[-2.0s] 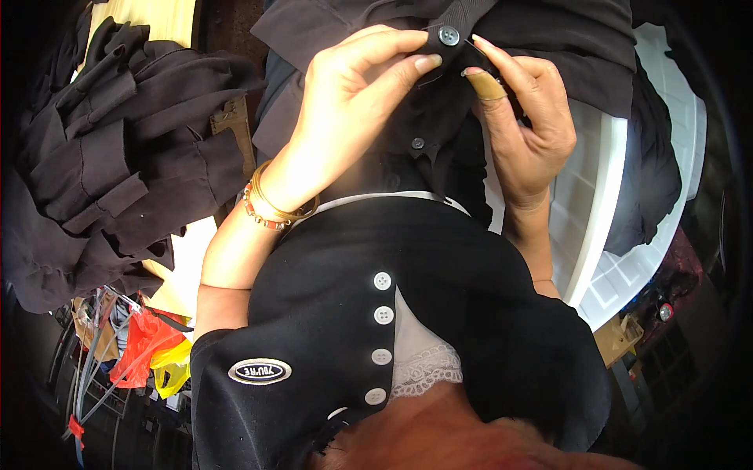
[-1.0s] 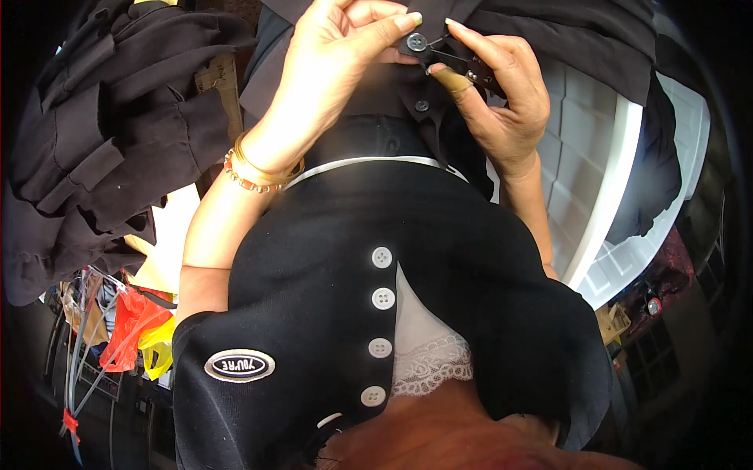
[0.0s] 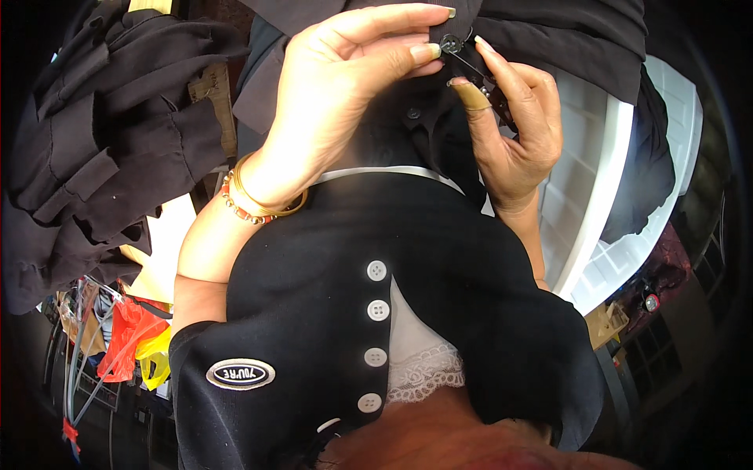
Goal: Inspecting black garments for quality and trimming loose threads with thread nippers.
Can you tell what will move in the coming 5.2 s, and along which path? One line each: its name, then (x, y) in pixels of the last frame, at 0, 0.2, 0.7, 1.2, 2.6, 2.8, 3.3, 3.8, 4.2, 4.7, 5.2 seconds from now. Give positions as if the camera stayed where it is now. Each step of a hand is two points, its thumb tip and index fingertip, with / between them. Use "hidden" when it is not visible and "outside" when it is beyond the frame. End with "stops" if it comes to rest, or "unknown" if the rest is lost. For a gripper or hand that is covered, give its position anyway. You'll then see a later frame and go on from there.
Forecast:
black thread nippers: (487, 83) (483, 80) (483, 75) (498, 75) (488, 54) (484, 52) (483, 50) (485, 53) (485, 55) (496, 51) (515, 65)
right hand: (452, 85)/(478, 47) (452, 82)/(478, 44) (449, 74)/(471, 43) (439, 60)/(461, 21) (461, 63)/(473, 25) (460, 62)/(468, 25) (458, 60)/(465, 25) (462, 61)/(468, 30) (460, 62)/(468, 31) (467, 55)/(478, 24) (460, 68)/(486, 34)

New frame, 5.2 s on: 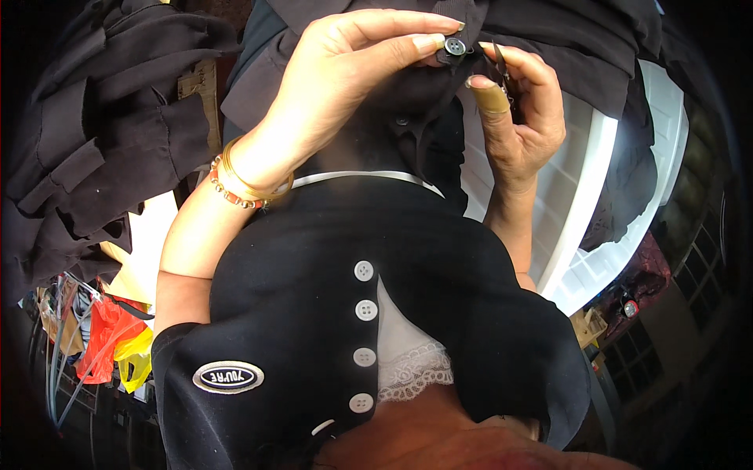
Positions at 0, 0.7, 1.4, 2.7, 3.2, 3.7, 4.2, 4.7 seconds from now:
black thread nippers: (506, 78) (497, 80) (508, 79) (486, 71) (525, 103) (525, 88) (540, 82) (533, 69)
black buttoned shirt: (447, 73) (449, 76) (450, 78) (455, 75) (479, 65) (467, 59) (481, 56) (480, 56)
left hand: (424, 45)/(448, 30) (427, 57)/(445, 39) (437, 62)/(441, 50) (450, 57)/(459, 49) (476, 40)/(493, 35) (490, 15)/(488, 16) outside/(504, 9) (507, 9)/(505, 16)
right hand: (453, 78)/(481, 46) (451, 57)/(463, 52) (460, 69)/(474, 51) (479, 81)/(477, 54) (454, 95)/(498, 59) (475, 75)/(488, 63) (510, 59)/(528, 44) (505, 62)/(540, 40)

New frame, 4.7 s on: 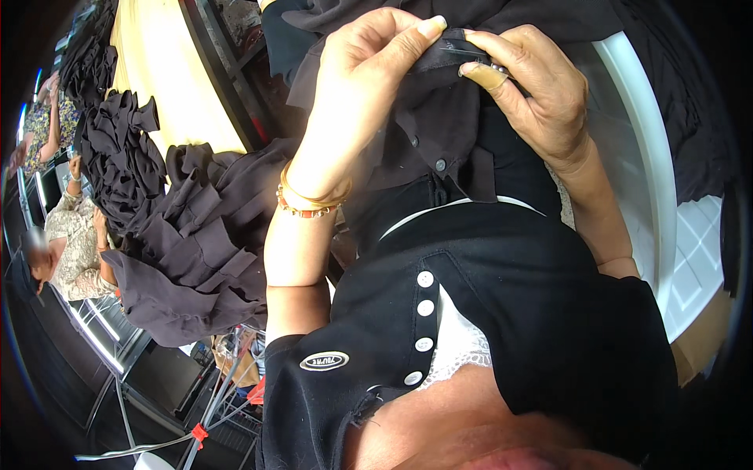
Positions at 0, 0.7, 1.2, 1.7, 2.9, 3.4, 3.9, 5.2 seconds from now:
black thread nippers: (487, 61) (540, 57) (521, 62) (493, 56) (567, 86) (598, 122) (431, 59) outside
black buttoned shirt: (441, 88) (446, 79) (447, 76) (444, 77) (393, 101) (443, 118) (467, 40) (442, 10)
left hand: (421, 32)/(432, 34) (440, 29)/(449, 35) (416, 31)/(423, 30) (412, 26)/(430, 22) (192, 157)/(216, 106) (434, 207)/(429, 206) (445, 138)/(398, 90) (101, 387)/(96, 397)
right hand: (464, 75)/(463, 33) (495, 67)/(502, 68) (492, 68)/(494, 20) (479, 67)/(471, 26) (528, 98)/(545, 38) (585, 144)/(591, 58) (438, 83)/(412, 32) outside

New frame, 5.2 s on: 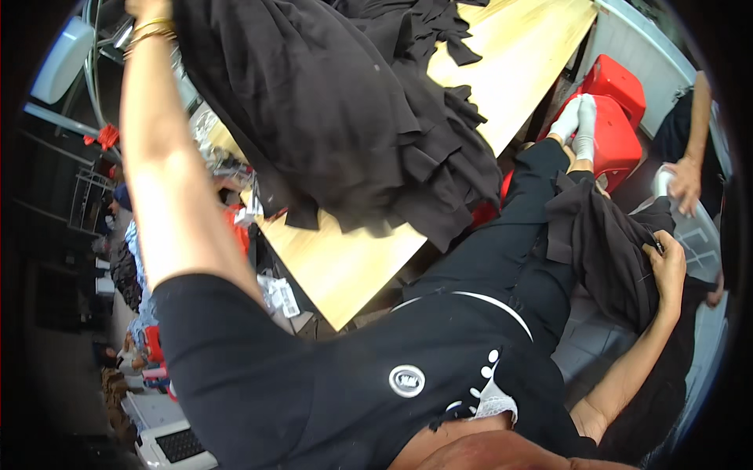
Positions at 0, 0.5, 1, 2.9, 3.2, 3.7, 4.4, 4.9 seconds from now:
black thread nippers: (657, 246) (648, 256) (635, 263) (583, 318) (587, 318) (574, 294) (573, 313) (555, 315)
black buttoned shirt: (609, 253) (603, 247) (595, 239) (588, 304) (588, 302) (586, 277) (591, 297) (586, 304)
pile of black garments: (347, 117) (366, 158) (378, 120) (494, 157) stops
left hand: outside (256, 82)/(244, 80) (307, 63)/(295, 71) (545, 275)/(544, 274) (549, 279)/(549, 279) (524, 227)/(522, 228) (548, 258)/(552, 257) (535, 285)/(550, 295)
right hand: (651, 250)/(658, 246) (642, 253)/(648, 249) (634, 262)/(640, 258) (576, 321)/(573, 313) (579, 321)/(577, 311) (567, 297)/(567, 284) (565, 313)/(567, 301) (533, 315)/(541, 313)

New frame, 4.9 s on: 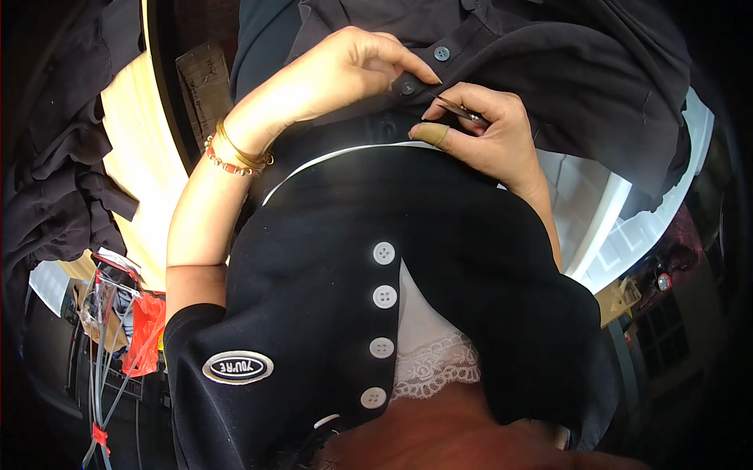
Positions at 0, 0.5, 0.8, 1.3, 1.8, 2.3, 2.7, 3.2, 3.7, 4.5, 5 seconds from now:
black thread nippers: (461, 112) (514, 94) (530, 116) (549, 93) (509, 71) (511, 72) (520, 71) (590, 125) (557, 103) (509, 93) (570, 121)
black buttoned shirt: (512, 68) (542, 63) (538, 66) (521, 81) (515, 81) (513, 84) (515, 86) (531, 88) (516, 101) (512, 91) (547, 40)
left hand: (390, 78)/(430, 77) (495, 35)/(489, 27) (442, 48)/(462, 30) (435, 38)/(451, 35) (450, 31)/(466, 33) (453, 32)/(466, 35) (461, 22)/(476, 32) (474, 37)/(479, 53) (479, 67)/(477, 75) (479, 52)/(482, 68) (419, 12)/(408, 2)
right hand: (419, 137)/(433, 117) (450, 111)/(473, 101) (473, 112)/(481, 101) (494, 99)/(528, 48) (498, 86)/(515, 46) (493, 84)/(508, 51) (502, 80)/(515, 51) (553, 101)/(563, 89) (524, 97)/(548, 69) (500, 105)/(511, 81) (532, 136)/(559, 83)

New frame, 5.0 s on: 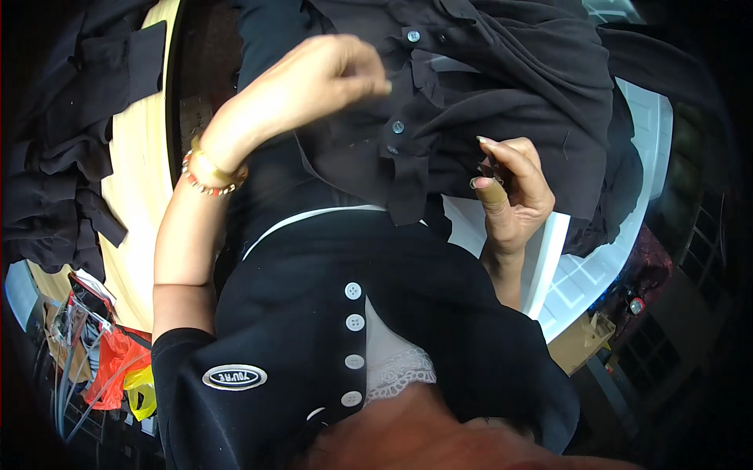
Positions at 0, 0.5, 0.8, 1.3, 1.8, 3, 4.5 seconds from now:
black thread nippers: (492, 167) (506, 139) (490, 170) (569, 191) (539, 177) (550, 168) (554, 185)
black buttoned shirt: (471, 106) (468, 97) (488, 112) (498, 156) (497, 155) (494, 149) (489, 124)
left hand: (377, 91)/(370, 82) (413, 69)/(397, 63) (456, 139)/(458, 130) (479, 136)/(497, 133) (468, 114)/(481, 105) (507, 118)/(536, 122) (434, 187)/(430, 76)
right hand: (461, 184)/(482, 139) (442, 149)/(476, 101) (419, 164)/(465, 134) (539, 184)/(524, 168) (506, 171)/(540, 137) (516, 151)/(547, 132) (543, 205)/(552, 146)

